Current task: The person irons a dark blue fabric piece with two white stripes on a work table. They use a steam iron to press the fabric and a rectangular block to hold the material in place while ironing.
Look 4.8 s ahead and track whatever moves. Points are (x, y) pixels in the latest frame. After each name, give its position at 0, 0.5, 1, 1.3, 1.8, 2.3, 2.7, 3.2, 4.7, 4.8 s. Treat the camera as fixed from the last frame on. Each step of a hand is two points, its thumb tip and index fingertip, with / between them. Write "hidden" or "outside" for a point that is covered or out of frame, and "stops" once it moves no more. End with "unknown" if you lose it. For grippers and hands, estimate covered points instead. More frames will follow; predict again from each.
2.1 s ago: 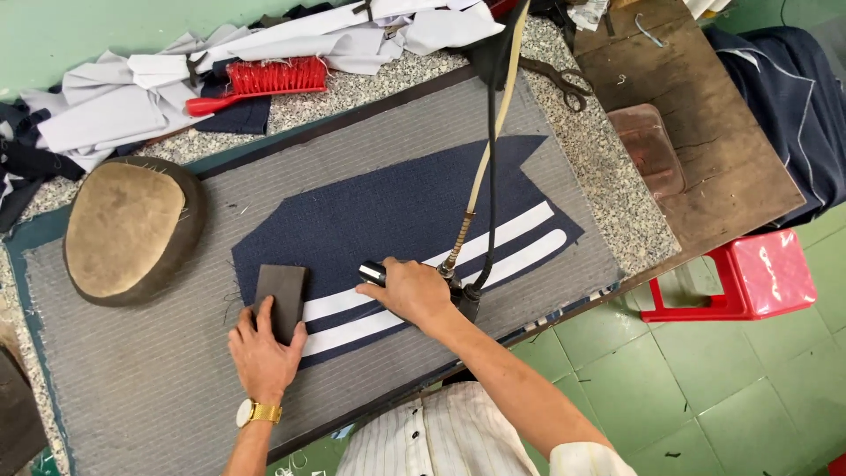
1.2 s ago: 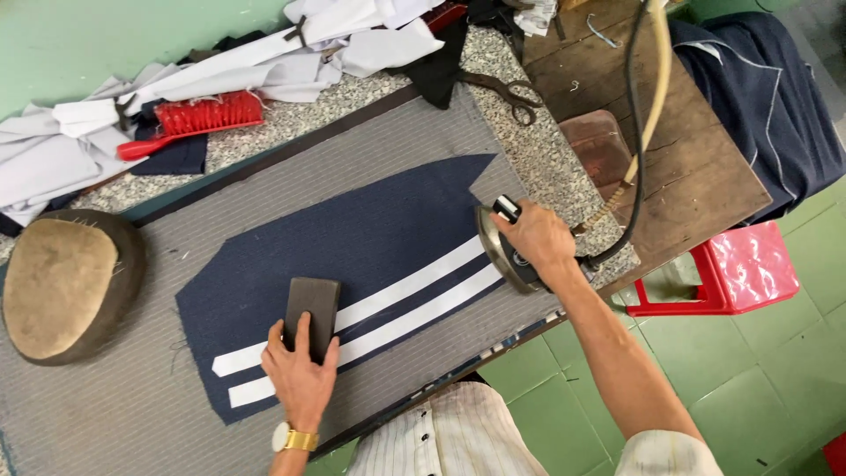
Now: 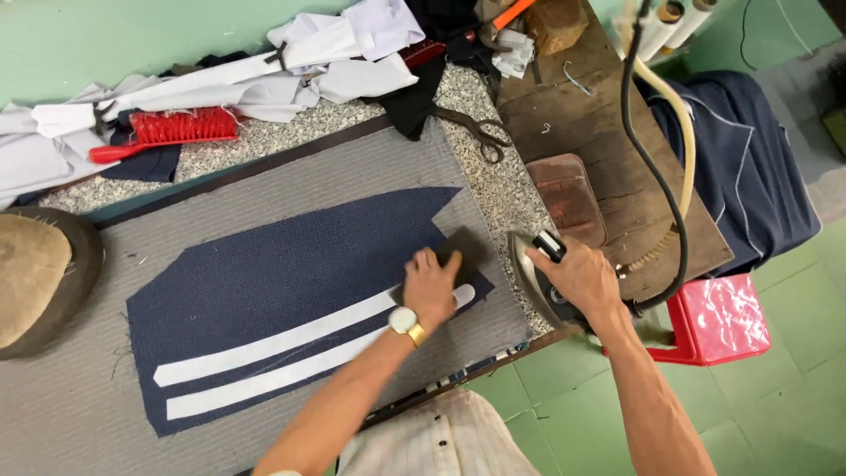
steam iron with black handle: (555, 282) (472, 306) (299, 354) (177, 373) (193, 341) (414, 312) (459, 299) (250, 387) (225, 411) (265, 393)
dark rectangular block: (449, 264) (392, 216) stops
left hand: (452, 299)/(457, 257) (334, 311)/(328, 292) (119, 415)/(98, 400) (128, 409)/(107, 391) (128, 407)/(108, 391) (129, 406)/(107, 390) (129, 408)/(104, 393) (121, 412)/(104, 395) (80, 433)/(64, 417) (75, 436)/(65, 419)
right hand: (528, 252)/(554, 259) (437, 286)/(466, 282) (236, 351)/(277, 332) (103, 379)/(153, 354) (122, 330)/(179, 316) (385, 277)/(423, 284) (438, 256)/(467, 279) (189, 385)/(236, 378) (159, 459)/(199, 432) (208, 424)/(240, 408)

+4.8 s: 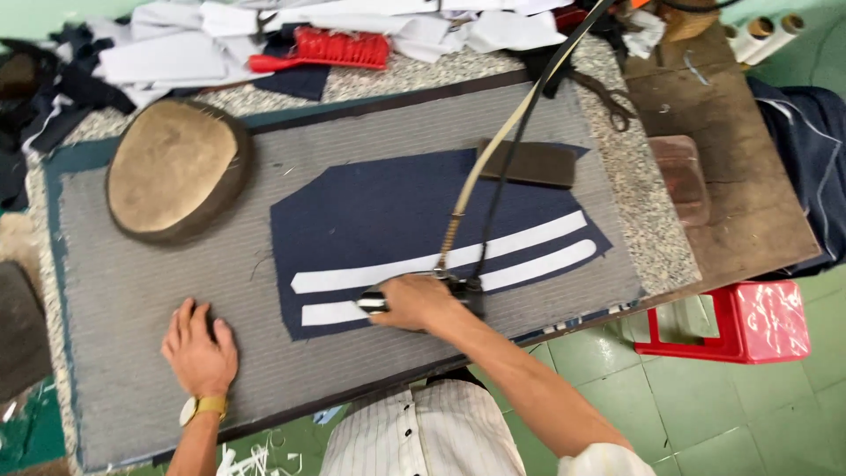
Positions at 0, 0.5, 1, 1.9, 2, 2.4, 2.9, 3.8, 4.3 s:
steam iron with black handle: (423, 300) (603, 241) (611, 237) (313, 305) (295, 304) (313, 306) (497, 273) (601, 237) (439, 288)
right hand: (373, 319)/(395, 312) (588, 212)/(600, 218) (590, 205)/(605, 203) (249, 298)/(279, 285) (231, 296)/(262, 283) (246, 302)/(278, 290) (463, 246)/(485, 248) (584, 195)/(619, 220) (394, 283)/(418, 284)

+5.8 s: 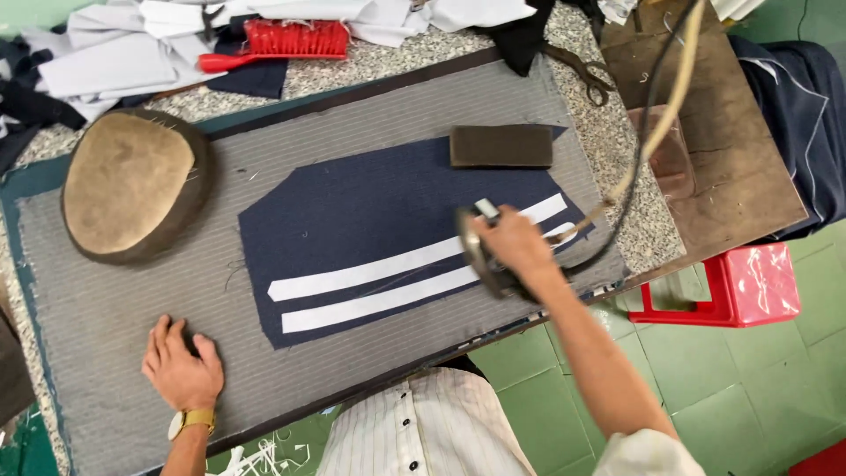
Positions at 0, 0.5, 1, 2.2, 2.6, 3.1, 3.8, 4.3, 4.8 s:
steam iron with black handle: (502, 253) (581, 212) (579, 214) (348, 317) (489, 257) (578, 209) (540, 234) (344, 306) (265, 311)
right hand: (470, 217)/(494, 230) (563, 170)/(587, 192) (560, 173)/(593, 195) (278, 329)/(315, 317) (456, 226)/(479, 244) (562, 164)/(579, 179) (518, 206)/(533, 218) (284, 305)/(317, 305) (186, 320)/(231, 314)

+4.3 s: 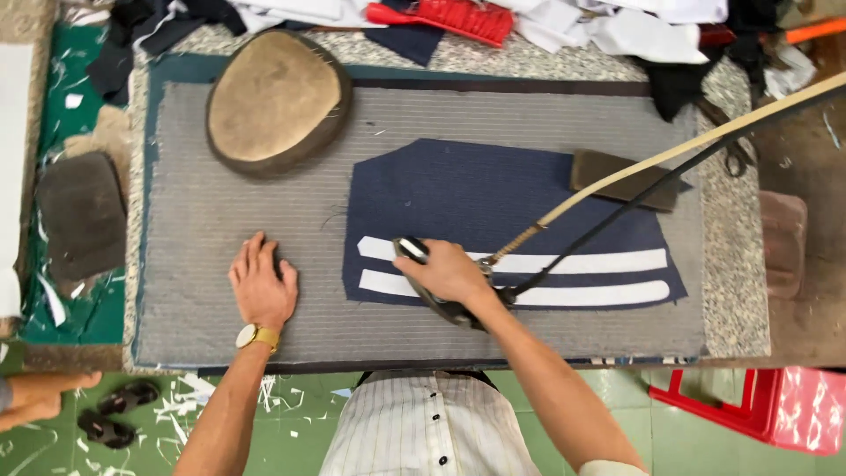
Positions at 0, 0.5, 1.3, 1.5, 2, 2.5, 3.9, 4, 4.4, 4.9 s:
steam iron with black handle: (443, 283) (368, 260) (575, 290) (650, 284) (693, 278) (591, 284) (562, 300) (608, 296) (701, 283) (701, 283)
right hand: (392, 262)/(415, 272) (301, 244)/(334, 252) (554, 249)/(570, 265) (647, 244)/(656, 264) (696, 229)/(714, 264) (554, 254)/(573, 268) (536, 260)/(553, 290) (591, 252)/(606, 276) (703, 235)/(731, 271) (699, 234)/(727, 276)

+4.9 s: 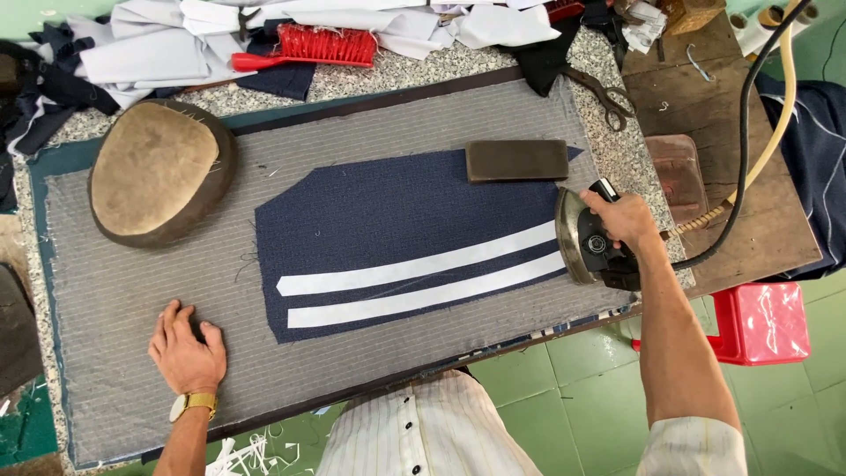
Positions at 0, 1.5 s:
steam iron with black handle: (595, 237) (377, 299)
right hand: (581, 192)/(612, 225) (319, 282)/(350, 277)

